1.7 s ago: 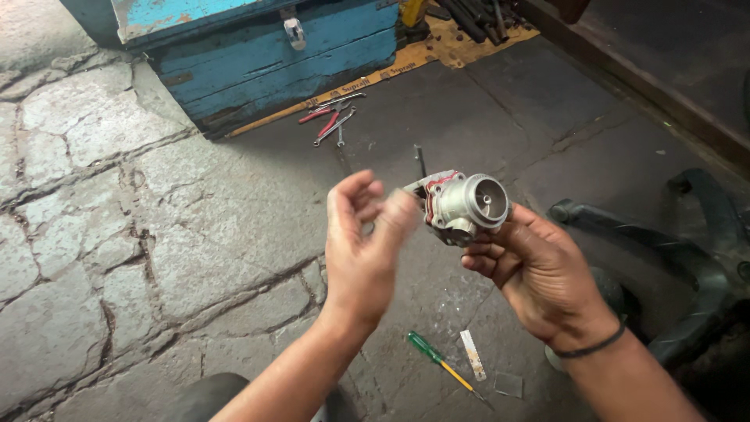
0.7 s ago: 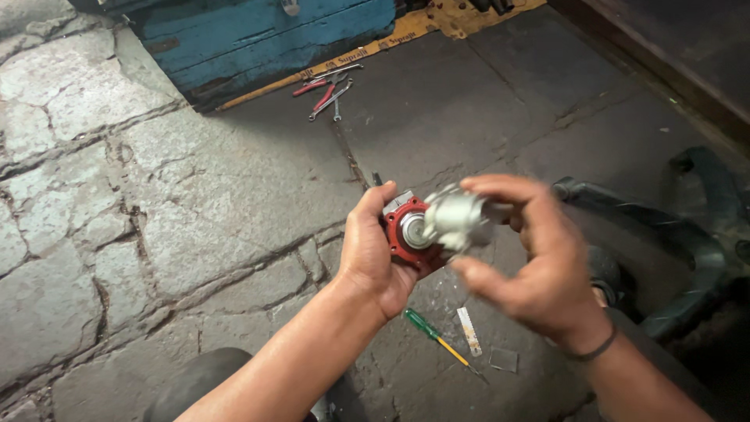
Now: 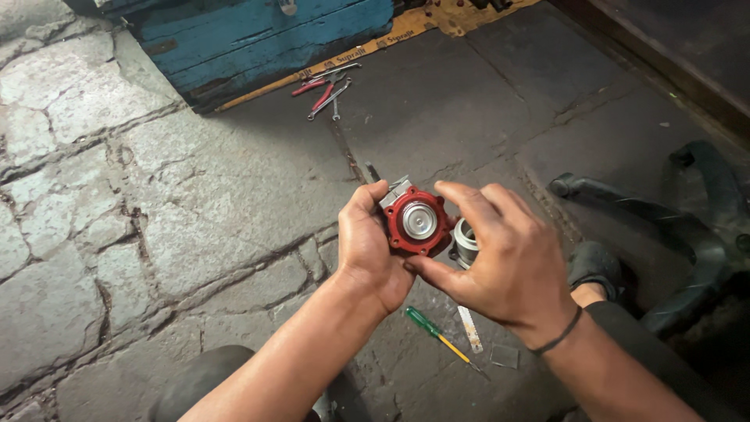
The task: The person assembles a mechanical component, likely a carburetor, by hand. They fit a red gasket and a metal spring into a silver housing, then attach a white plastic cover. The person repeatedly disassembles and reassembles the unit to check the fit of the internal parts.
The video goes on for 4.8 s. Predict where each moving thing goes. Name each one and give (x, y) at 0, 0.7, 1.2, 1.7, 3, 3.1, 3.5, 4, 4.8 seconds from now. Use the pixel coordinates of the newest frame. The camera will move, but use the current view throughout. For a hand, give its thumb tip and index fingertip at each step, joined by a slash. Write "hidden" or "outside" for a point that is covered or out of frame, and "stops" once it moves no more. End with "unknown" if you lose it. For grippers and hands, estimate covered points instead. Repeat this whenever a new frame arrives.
silver pump top cover: (466, 241) (464, 240) (500, 199) (506, 190) (440, 191) (440, 191) (441, 191) (435, 190) (431, 191)
metal pump body with black lever: (398, 196) (397, 196) (396, 195) (402, 192) (395, 190) (395, 190) (398, 192) (400, 198) (405, 212)
red diaphragm gasket with rod: (417, 220) (416, 221) (413, 219) (420, 219) (406, 211) (407, 210) (409, 207) (409, 215) hidden
left hand: (379, 184)/(426, 193) (377, 183)/(425, 193) (376, 183)/(420, 192) (382, 179)/(425, 190) (380, 178)/(435, 181) (380, 178)/(438, 182) (385, 176)/(442, 186) (389, 177)/(441, 192) (390, 172)/(439, 200)
right hand: (417, 260)/(444, 186) (420, 251)/(454, 190) (544, 187)/(496, 174) (549, 165)/(495, 166) (441, 222)/(450, 158) (442, 221)/(451, 157) (442, 221)/(450, 158) (437, 221)/(441, 158) (433, 220)/(437, 157)

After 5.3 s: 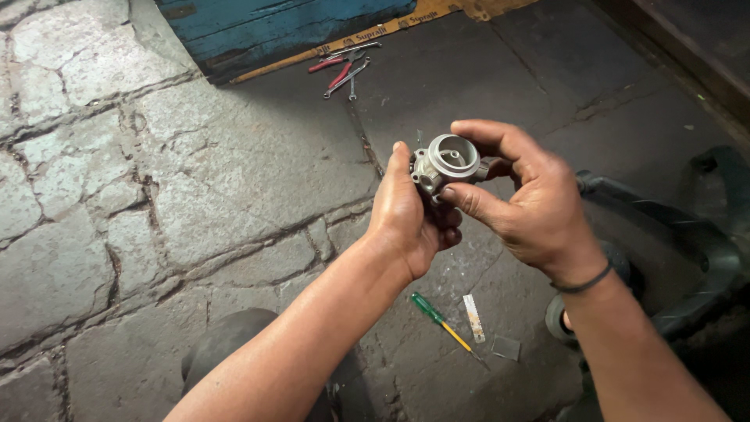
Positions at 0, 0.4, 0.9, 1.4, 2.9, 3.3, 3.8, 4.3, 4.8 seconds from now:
silver pump top cover: (448, 163) (445, 168) (460, 178) (462, 180) (476, 200) (479, 196) stops
metal pump body with black lever: (422, 188) (432, 205) (438, 160) (436, 159) (446, 166) (446, 162) (460, 155) (459, 147) (461, 147)
red diaphragm gasket with rod: hidden (446, 203) hidden hidden hidden hidden hidden (457, 158) (458, 160)
left hand: (398, 145)/(447, 175) (405, 147)/(455, 169) (415, 152)/(473, 173) (411, 151)/(465, 172) (416, 146)/(468, 173) (425, 139)/(488, 171) (482, 197)/(499, 167) (471, 200)/(487, 161) (478, 206)/(486, 163)
right hand: (447, 193)/(457, 129) (465, 216)/(472, 122) (455, 228)/(461, 140) (450, 229)/(459, 151) (449, 241)/(464, 162) (448, 239)/(467, 160) (461, 230)/(478, 154) (459, 237)/(487, 138) (456, 226)/(489, 147)

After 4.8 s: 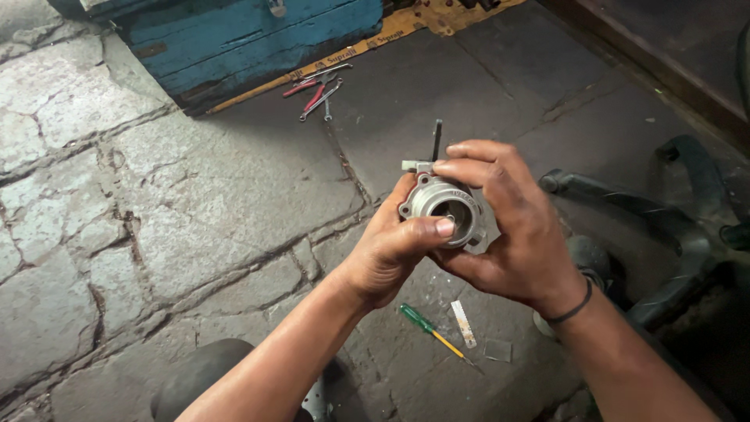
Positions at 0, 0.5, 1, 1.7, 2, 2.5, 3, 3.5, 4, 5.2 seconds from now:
silver pump top cover: (444, 213) (453, 215) (453, 215) (457, 223) (454, 220) (458, 228) (462, 230) (454, 218) (447, 217) (426, 202)
metal pump body with black lever: (422, 169) (425, 170) (423, 171) (422, 182) (419, 181) (425, 187) (429, 186) (431, 176) (428, 174) (418, 166)
red diaphragm gasket with rod: (421, 182) (422, 183) (422, 184) (426, 198) (421, 198) hidden hidden hidden hidden hidden
left hand: (443, 226)/(452, 180) (460, 230)/(453, 176) (456, 221)/(450, 180) (463, 232)/(448, 189) (464, 226)/(447, 187) (464, 231)/(455, 196) (465, 234)/(455, 197) (454, 230)/(456, 185) (445, 227)/(454, 182) (421, 208)/(439, 182)
right hand: (426, 246)/(445, 169) (426, 252)/(447, 173) (423, 251)/(445, 170) (428, 257)/(437, 178) (422, 260)/(433, 176) (425, 267)/(432, 183) (425, 266)/(427, 194) (428, 251)/(457, 175) (429, 250)/(460, 171) (420, 246)/(467, 181)

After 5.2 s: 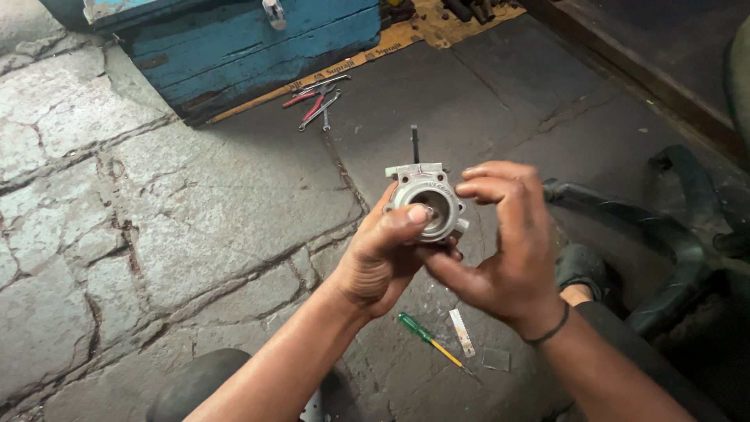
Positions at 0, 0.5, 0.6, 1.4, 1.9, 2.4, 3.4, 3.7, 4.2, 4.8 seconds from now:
silver pump top cover: (424, 207) (439, 206) (441, 207) (440, 215) (447, 229) (442, 222) (437, 229) (431, 223) (416, 213) (381, 190)
metal pump body with black lever: (416, 172) (411, 171) (411, 169) (418, 175) (421, 187) (424, 180) (430, 189) (421, 182) (403, 181) (391, 230)
red diaphragm gasket with rod: hidden (414, 182) (415, 180) (428, 182) (420, 204) (429, 190) hidden hidden hidden (389, 218)
left hand: (420, 214)/(437, 188) (440, 218)/(428, 176) (443, 222)/(430, 176) (433, 223)/(438, 180) (447, 245)/(446, 195) (439, 230)/(440, 186) (434, 245)/(447, 196) (419, 228)/(441, 197) (401, 206)/(427, 203) (353, 173)/(410, 200)
right hand: (418, 251)/(464, 187) (408, 233)/(461, 174) (408, 229)/(463, 176) (411, 258)/(465, 173) (423, 264)/(447, 184) (427, 274)/(454, 167) (466, 237)/(440, 176) (507, 191)/(442, 170) (523, 175)/(465, 187) (451, 228)/(444, 210)

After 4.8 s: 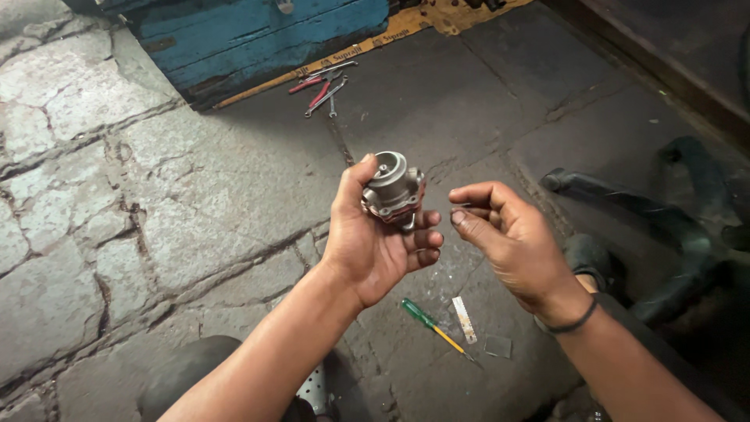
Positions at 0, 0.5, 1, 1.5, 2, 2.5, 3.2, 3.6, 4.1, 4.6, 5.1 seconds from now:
silver pump top cover: (391, 179) (386, 184) (436, 182) (470, 250) (474, 235) (493, 219) (503, 242) (477, 249) (447, 251) (455, 234) (448, 356)
metal pump body with black lever: (401, 219) (399, 223) (395, 213) (422, 216) (445, 206) (465, 197) (455, 222) (430, 231) (408, 232) (399, 219) (401, 232)
red diaphragm gasket with rod: (398, 207) (394, 208) (389, 210) hidden hidden hidden hidden hidden (404, 262) (410, 246) (423, 255)
metal coil spring: hidden (597, 395) (597, 395) (597, 395) (597, 395) (606, 412) (604, 408) (698, 352) (485, 254) (483, 241) (486, 246)
left hand: (363, 161)/(420, 190) (351, 159)/(415, 191) (389, 165)/(413, 186) (434, 252)/(419, 216) (450, 220)/(435, 198) (462, 217)/(456, 214) (456, 247)/(463, 245) (441, 249)/(446, 248) (382, 228)/(437, 246) (372, 222)/(418, 234) (393, 229)/(414, 241)
right hand: (460, 219)/(454, 200) (479, 203)/(472, 189) (539, 186)/(542, 177) (655, 232)/(646, 225) (625, 389)/(623, 386) outside (572, 400)/(565, 402) (676, 357)/(663, 338) (436, 277)/(439, 220) (461, 251)/(464, 242) (450, 367)/(447, 337)

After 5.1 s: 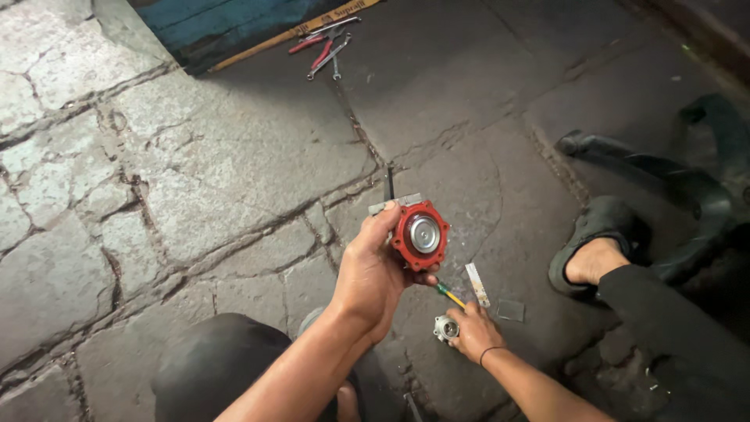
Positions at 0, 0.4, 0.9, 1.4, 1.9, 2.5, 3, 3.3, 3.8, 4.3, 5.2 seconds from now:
metal pump body with black lever: (396, 209) (387, 205) (414, 208) (420, 207) (431, 214) (443, 221) (402, 202) (397, 227) (439, 300) (430, 269) (422, 269)
red diaphragm gasket with rod: (421, 234) (411, 232) (447, 227) (451, 227) (460, 243) (466, 254) (465, 228) (489, 214) (489, 225) (459, 207) (446, 207)
metal coil spring: (491, 226) (494, 236) (492, 255) (495, 248) (494, 263) (493, 253) (507, 257) (528, 239) (528, 219) (528, 203) (450, 204)
left hand: (387, 206)/(411, 218) (374, 202)/(394, 212) (416, 210)/(415, 206) (438, 221)/(412, 197) (442, 227)/(414, 196) (439, 236)/(419, 199) (404, 206)/(388, 185) (354, 198)/(383, 184) (454, 233)/(481, 247) (436, 221)/(445, 230) (427, 220)/(438, 226)
right hand: (448, 339)/(446, 309) (449, 247)/(456, 193) (435, 265)/(452, 188) (446, 265)/(446, 205) (471, 237)/(447, 223) (484, 217)/(456, 241) (489, 224)/(455, 208) (525, 204)/(472, 197) (515, 223)/(460, 198) (529, 191)/(508, 173) (494, 206)/(480, 159)

